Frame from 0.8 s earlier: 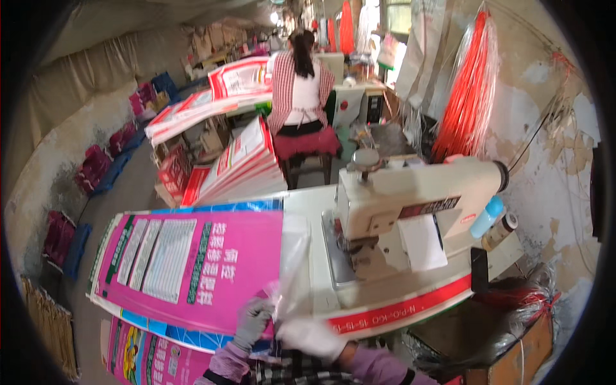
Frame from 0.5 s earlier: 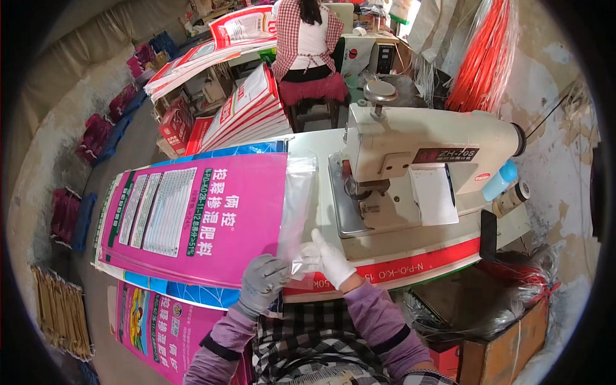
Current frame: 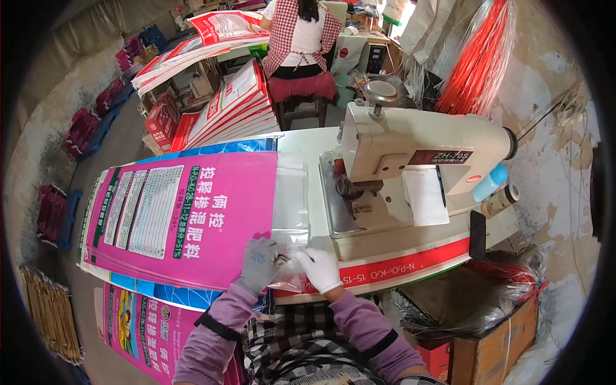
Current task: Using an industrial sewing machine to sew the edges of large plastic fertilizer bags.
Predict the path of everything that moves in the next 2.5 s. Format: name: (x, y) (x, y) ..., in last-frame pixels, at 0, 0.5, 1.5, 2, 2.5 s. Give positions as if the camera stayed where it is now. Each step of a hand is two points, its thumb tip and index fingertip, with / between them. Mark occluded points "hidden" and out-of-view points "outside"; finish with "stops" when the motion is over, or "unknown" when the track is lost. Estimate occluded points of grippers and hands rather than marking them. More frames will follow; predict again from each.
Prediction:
pink fertilizer bag with clear liner: (187, 214) (192, 216) (189, 214) (182, 219) (174, 248)
left hand: (287, 257)/(284, 252) (282, 291)/(285, 283) (250, 264)/(246, 255) (224, 276)/(224, 274) (193, 338)/(188, 338)
right hand: (303, 253)/(308, 258) (294, 263)/(288, 264) (256, 259)/(254, 256) (247, 257)/(239, 262) (267, 231)/(279, 206)

